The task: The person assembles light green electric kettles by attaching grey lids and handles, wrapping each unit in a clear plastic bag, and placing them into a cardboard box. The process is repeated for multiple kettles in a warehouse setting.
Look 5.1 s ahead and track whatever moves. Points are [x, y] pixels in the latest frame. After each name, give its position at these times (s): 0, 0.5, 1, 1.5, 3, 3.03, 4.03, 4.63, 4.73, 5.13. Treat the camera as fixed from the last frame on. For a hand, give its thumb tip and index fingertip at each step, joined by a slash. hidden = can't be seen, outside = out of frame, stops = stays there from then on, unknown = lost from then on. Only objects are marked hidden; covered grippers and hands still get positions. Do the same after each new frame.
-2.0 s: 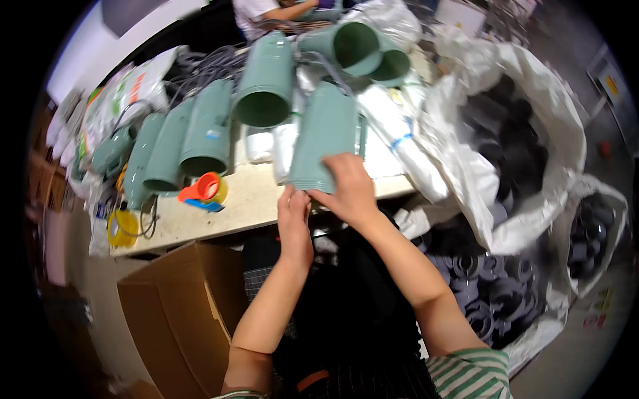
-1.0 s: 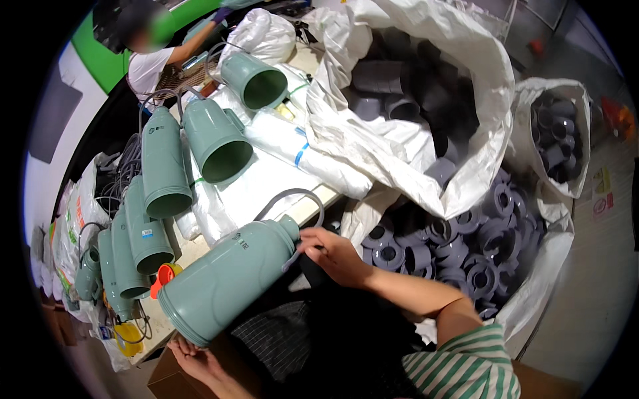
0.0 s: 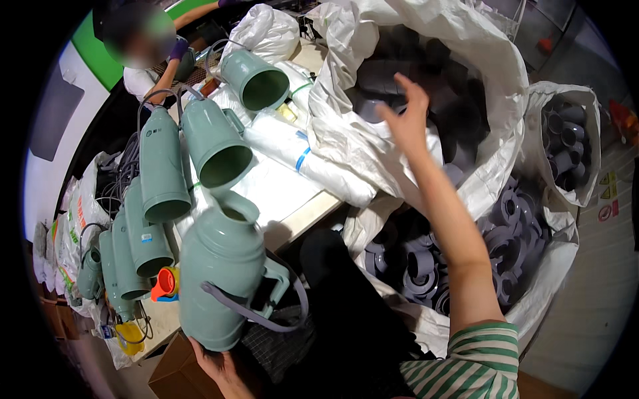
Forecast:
light green kettle body: [222, 271] [244, 266] [249, 314] [235, 331] [242, 389] [239, 389] [319, 334] [314, 320] [307, 319] [312, 315]
grey cup-shaped lid: hidden [440, 140] [326, 263] [342, 336] hidden hidden hidden hidden hidden hidden
grey ring-shaped kettle base: hidden hidden hidden hidden [218, 321] [217, 325] [350, 288] [356, 275] [352, 275] [349, 253]
left hand: [188, 336]/[194, 320] [199, 327]/[206, 310] [197, 337]/[203, 324] [121, 334]/[134, 313] [228, 332]/[201, 282] [233, 336]/[197, 287] [251, 317]/[258, 315] [275, 196]/[275, 199] [273, 193]/[271, 196] [275, 239]/[283, 243]
right hand: [380, 110]/[400, 80] [426, 147]/[447, 136] [359, 233]/[341, 203] [351, 338]/[344, 312] [289, 305]/[262, 240] [285, 314]/[262, 244] [385, 239]/[363, 236] [399, 220]/[390, 236] [383, 200]/[374, 216] [280, 241]/[277, 223]

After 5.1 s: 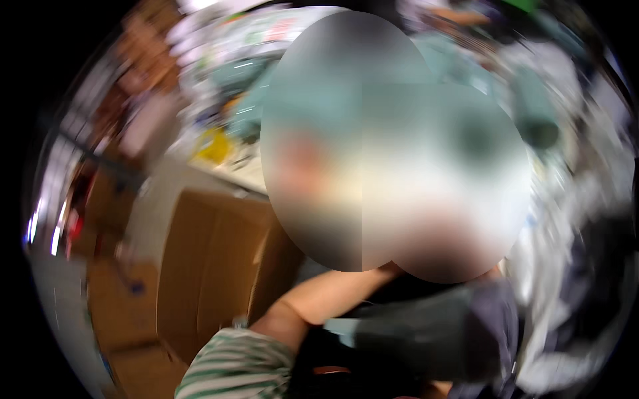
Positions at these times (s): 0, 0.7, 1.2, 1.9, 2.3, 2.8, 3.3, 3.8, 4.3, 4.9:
light green kettle body: [414, 334] [397, 348] [298, 210] [245, 326] hidden hidden hidden hidden hidden hidden
light green kettle body: [473, 118] [473, 118] [473, 118] [476, 115] [521, 209] [394, 284] [350, 198] [379, 252] [365, 256] [414, 311]
grey cup-shaped lid: hidden hidden hidden hidden hidden hidden [566, 303] [486, 297] [419, 359] hidden
grey ring-shaped kettle base: [494, 329] [507, 306] [283, 101] hidden hidden hidden hidden hidden hidden hidden
clear plastic bag: [474, 225] [475, 266] [286, 197] hidden hidden hidden hidden hidden hidden hidden
left hand: [467, 258]/[462, 263] [444, 318]/[439, 319] [314, 357]/[314, 352] [273, 288]/[274, 288] [249, 242]/[240, 231] [357, 279]/[363, 241] [249, 205]/[263, 193] [283, 228]/[300, 222] [250, 154]/[286, 141] [435, 264]/[464, 234]
right hand: [456, 256]/[466, 240] [416, 280]/[430, 257] [320, 306]/[321, 282] [476, 125]/[477, 131] [519, 298]/[534, 287] [566, 274]/[570, 269] [567, 315]/[581, 319] [517, 312]/[518, 274] [414, 366]/[447, 349] [505, 374]/[517, 355]

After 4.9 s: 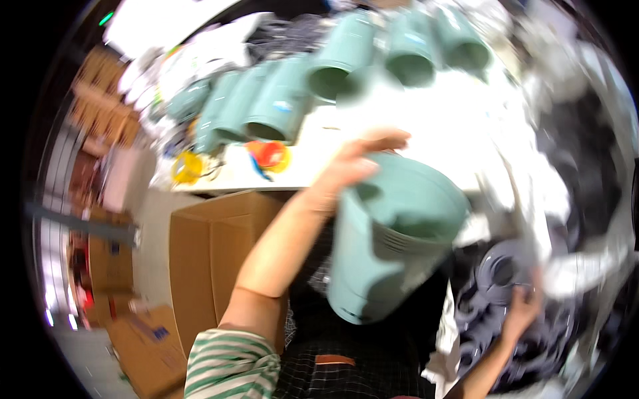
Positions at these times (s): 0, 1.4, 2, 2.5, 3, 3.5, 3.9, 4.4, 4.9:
light green kettle body: [389, 239] [229, 280] [223, 283] [253, 287] [281, 282] [364, 272] [397, 267] [393, 282] [390, 269]
grey ring-shaped kettle base: [504, 272] [326, 187] [299, 206] [330, 199] [364, 187] [424, 251] [464, 239] [472, 255] [467, 237]
clear plastic bag: hidden hidden hidden hidden hidden hidden hidden [419, 152] [430, 161]
left hand: [371, 173]/[398, 148] [314, 191]/[328, 133] [340, 237]/[312, 169] [356, 218]/[329, 172] [364, 155]/[354, 162] [340, 195]/[348, 198] [455, 318]/[452, 293] [433, 151]/[430, 151] [421, 140]/[426, 153]
right hand: [521, 294]/[526, 271] [456, 202]/[432, 148] [399, 247]/[421, 160] [357, 226]/[393, 168] [366, 200]/[394, 164] [516, 250]/[498, 250] [534, 274]/[515, 275] [526, 268]/[511, 264] [430, 183]/[435, 175]

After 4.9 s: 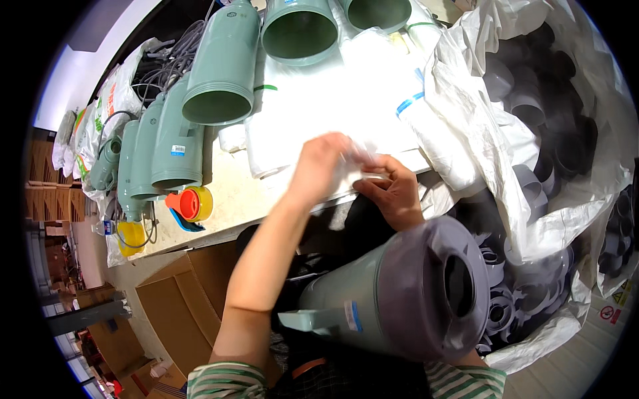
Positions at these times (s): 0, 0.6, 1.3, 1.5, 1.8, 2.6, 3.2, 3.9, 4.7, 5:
light green kettle body: [349, 301] [349, 301] [168, 323] [185, 313] hidden hidden hidden hidden hidden [220, 292]
light green kettle body: [179, 137] [179, 137] [179, 137] [179, 137] [179, 137] [160, 128] [162, 192] [250, 327] [294, 298] [301, 298]
grey cup-shaped lid: hidden hidden hidden hidden hidden [419, 261] [514, 122] [352, 337] hidden hidden
grey ring-shaped kettle base: [435, 289] [435, 289] [117, 307] hidden hidden hidden hidden hidden hidden hidden
grey ring-shaped kettle base: hidden hidden hidden hidden hidden hidden hidden hidden [447, 221] [487, 153]
clear plastic bag: [354, 155] [402, 169] [185, 321] [187, 309] hidden hidden hidden hidden hidden [217, 292]
left hand: [334, 132]/[347, 146] [303, 232]/[306, 217] [273, 349]/[263, 346] [206, 307]/[214, 307] [215, 271]/[220, 266] [140, 139]/[146, 139] [123, 293]/[122, 274] [123, 319]/[139, 294] [265, 210]/[270, 199] [290, 218]/[292, 150]
right hand: [362, 182]/[366, 167] [439, 221]/[435, 211] [232, 321]/[226, 306] [262, 311]/[254, 297] [498, 172]/[506, 159] [445, 257]/[438, 234] [440, 240]/[489, 103] [373, 311]/[371, 295] [445, 223]/[454, 204] [509, 162]/[483, 138]

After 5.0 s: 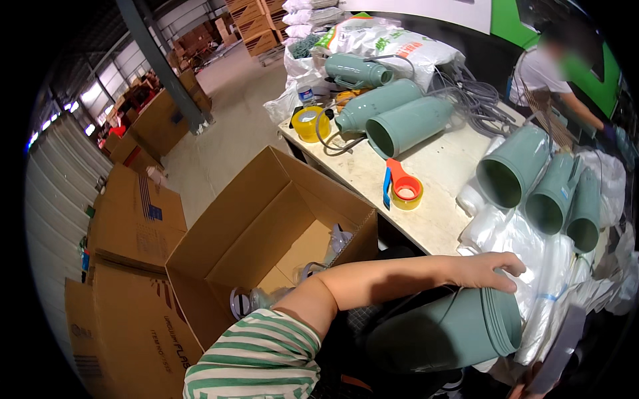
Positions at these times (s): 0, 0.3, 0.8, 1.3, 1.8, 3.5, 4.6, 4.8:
light green kettle body: [444, 329] [421, 328] [416, 329] [406, 328] [434, 360] [467, 343] [267, 210] [257, 240]
grey cup-shaped lid: hidden hidden hidden hidden hidden hidden [289, 264] [241, 239]
grey ring-shaped kettle base: [557, 349] [508, 293] [491, 300] [486, 305] [491, 386] [510, 358] hidden hidden
clear plastic bag: hidden hidden hidden hidden hidden [504, 296] [279, 228] [258, 240]
left hand: [506, 294]/[521, 267] [493, 308]/[509, 239] [471, 320]/[490, 260] [484, 303]/[487, 280] [413, 286]/[409, 293] [498, 303]/[494, 301] [314, 303]/[316, 303] [220, 229]/[232, 226]
right hand: [556, 363]/[555, 346] [533, 339]/[538, 301] [516, 344]/[531, 310] [470, 316]/[511, 305] outside [530, 326]/[531, 326] [332, 288]/[331, 273] [357, 320]/[352, 315]

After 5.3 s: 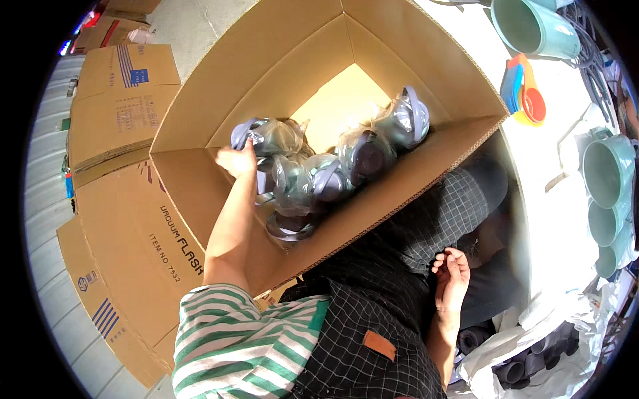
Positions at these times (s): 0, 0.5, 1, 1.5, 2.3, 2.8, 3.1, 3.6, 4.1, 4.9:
light green kettle body: [272, 138] [257, 139] [333, 136] hidden hidden hidden hidden hidden hidden hidden
light green kettle body: [534, 28] [534, 28] [534, 28] [556, 23] [561, 110] [535, 197] [533, 215] [533, 265] [536, 323] [535, 308]
grey cup-shaped lid: [252, 137] [231, 140] hidden hidden hidden hidden hidden hidden hidden hidden
grey cup-shaped lid: hidden hidden hidden hidden [540, 359] [548, 299] [549, 328] [472, 311] hidden hidden
clear plastic bag: [275, 138] [261, 138] [335, 134] hidden hidden hidden hidden hidden hidden hidden
left hand: [250, 141]/[224, 148] [216, 137]/[215, 136] [421, 26]/outside [534, 1]/outside outside [495, 100]/[497, 94] [518, 124]/[516, 116] [604, 294]/[593, 265] [533, 342]/[554, 322] [541, 320]/[557, 308]
right hand: [453, 255]/[448, 249] [441, 257]/[438, 255] [433, 242]/[433, 242] [535, 349]/[539, 354] [540, 355]/[539, 369] [553, 318]/[558, 294] [553, 335]/[561, 310] [476, 314]/[483, 300] outside [532, 354]/[538, 346]

